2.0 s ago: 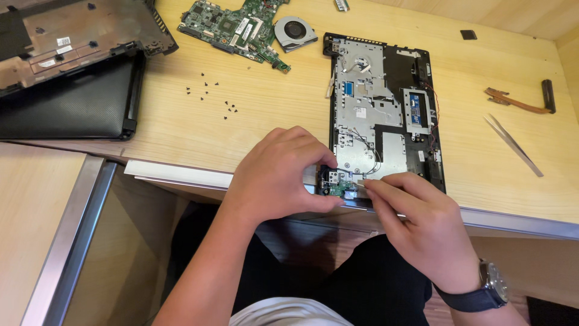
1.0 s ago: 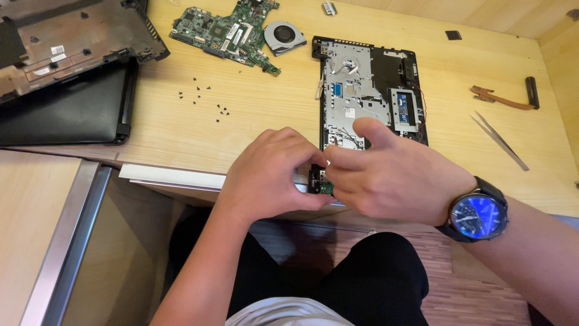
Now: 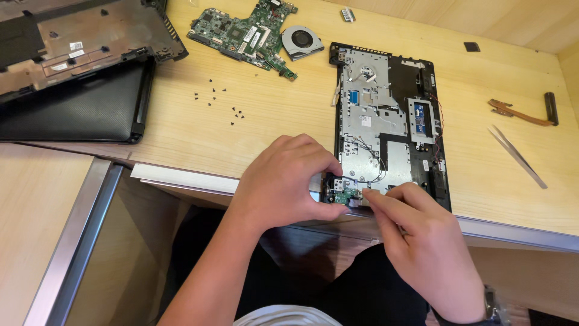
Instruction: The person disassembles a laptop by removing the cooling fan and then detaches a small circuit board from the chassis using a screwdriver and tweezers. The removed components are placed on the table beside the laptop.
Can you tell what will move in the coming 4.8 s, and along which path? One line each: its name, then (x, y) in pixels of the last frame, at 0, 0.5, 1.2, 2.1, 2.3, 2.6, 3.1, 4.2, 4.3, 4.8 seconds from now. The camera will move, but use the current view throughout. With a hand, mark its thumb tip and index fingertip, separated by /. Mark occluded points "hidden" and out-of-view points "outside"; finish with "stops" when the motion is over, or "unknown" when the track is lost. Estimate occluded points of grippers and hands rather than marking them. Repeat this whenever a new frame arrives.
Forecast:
small red screwdriver: (364, 193) (366, 193) (369, 194) (366, 193) (364, 194) (362, 190) (362, 161) (383, 221) (383, 221) (365, 189)
left hand: (343, 212)/(335, 179) (340, 212)/(333, 180) (342, 196)/(334, 180) stops
right hand: (375, 207)/(364, 191) (362, 178)/(375, 188) (377, 203)/(371, 194) (374, 205)/(368, 191) (371, 204)/(365, 193) (398, 200)/(370, 192) (356, 179)/(372, 191) (369, 208)/(366, 200) (370, 209)/(366, 199) (402, 192)/(372, 191)

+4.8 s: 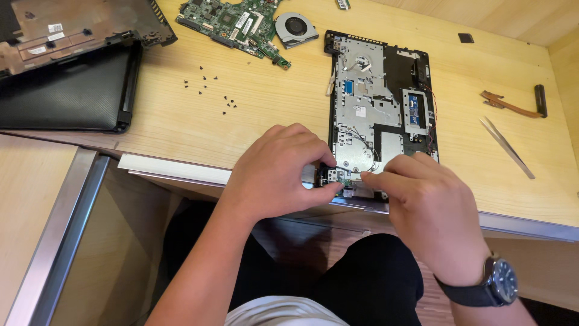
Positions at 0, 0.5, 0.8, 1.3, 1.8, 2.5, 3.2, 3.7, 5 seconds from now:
small red screwdriver: (360, 180) (356, 154) (361, 168) (369, 195) (367, 192) (357, 192) stops
left hand: (336, 188)/(329, 171) (335, 189)/(327, 172) (339, 188)/(330, 172) (346, 187)/(344, 177) (345, 187)/(346, 181) stops
right hand: (397, 183)/(366, 182) (356, 181)/(372, 187) (375, 188)/(363, 170) (375, 203)/(372, 191) (373, 199)/(370, 190) (354, 209)/(359, 192) (359, 208)/(361, 193) (361, 207)/(360, 195) (365, 207)/(361, 194)

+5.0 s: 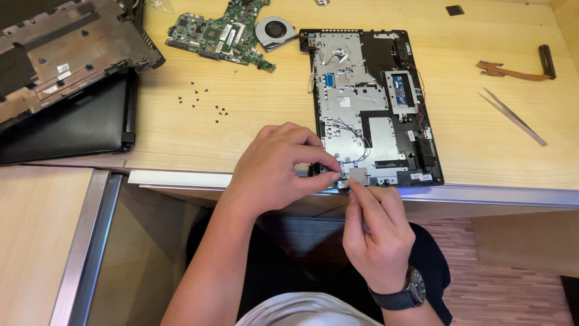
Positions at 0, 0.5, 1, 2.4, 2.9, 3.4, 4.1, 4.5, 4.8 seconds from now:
small red screwdriver: (349, 181) (361, 177) (352, 175) (376, 163) (457, 125) (451, 158) (377, 172) (376, 171) (377, 166)
left hand: (336, 176)/(337, 172) (336, 178)/(335, 165) (333, 177)/(333, 171) (337, 196)/(335, 176) (336, 194)/(337, 179) (336, 191)/(337, 156) (339, 191)/(334, 181) (335, 189)/(328, 183) (334, 189)/(327, 184)
right hand: (356, 193)/(350, 181) (367, 183)/(359, 172) (366, 181)/(356, 172) (384, 169)/(376, 158) (460, 135)/(458, 122) (445, 165)/(454, 156) (374, 168)/(369, 167) (376, 165)/(375, 168) (372, 161)/(375, 164)

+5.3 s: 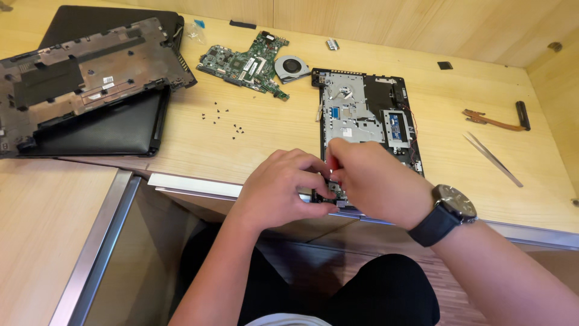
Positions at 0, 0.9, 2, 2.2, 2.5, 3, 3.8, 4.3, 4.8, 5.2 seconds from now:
small red screwdriver: (332, 165) (372, 203) (380, 205) (360, 199) (378, 198) (362, 197) (352, 184) (353, 188) stops
right hand: (337, 172)/(337, 171) (367, 201)/(376, 202) (371, 209)/(371, 210) (367, 212)/(370, 213) (371, 205)/(368, 185) (367, 204)/(363, 197) (383, 178)/(374, 191) (350, 183)/(349, 180) (362, 203)/(352, 188) (372, 198)/(356, 188)

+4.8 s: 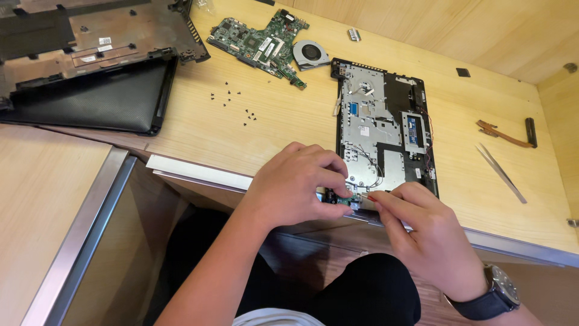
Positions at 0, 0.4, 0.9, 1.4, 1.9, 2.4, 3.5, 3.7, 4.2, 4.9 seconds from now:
small red screwdriver: (371, 197) (368, 192) (372, 195) (375, 198) (370, 197) (366, 195) (361, 170) (363, 170) (405, 181) (374, 200)
right hand: (379, 209)/(370, 192) (388, 203)/(372, 192) (371, 203)/(357, 185) (383, 206)/(372, 192) (379, 206)/(369, 193) (392, 204)/(368, 191) (375, 167)/(363, 167) (370, 164)/(358, 167) (408, 198)/(404, 178) (390, 215)/(373, 196)

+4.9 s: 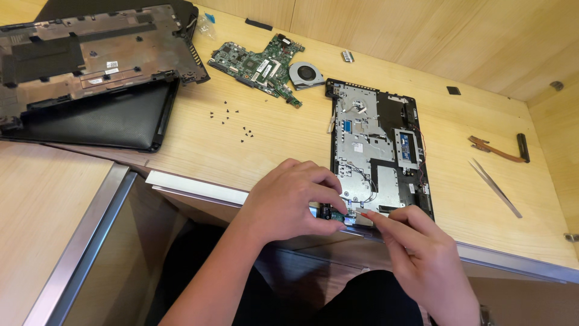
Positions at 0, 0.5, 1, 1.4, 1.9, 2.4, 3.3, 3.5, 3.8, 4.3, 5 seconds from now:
small red screwdriver: (367, 216) (353, 204) (367, 212) (370, 214) (367, 215) (360, 206) (361, 204) (357, 203) (360, 206) (367, 211) (364, 213)
right hand: (383, 231)/(366, 211) (362, 198)/(374, 205) (379, 222)/(368, 206) (384, 223)/(372, 209) (381, 223)/(369, 210) (390, 218)/(363, 206) (397, 200)/(362, 203) (386, 185)/(356, 199) (349, 213)/(363, 212) (380, 221)/(368, 206) (380, 222)/(367, 208)

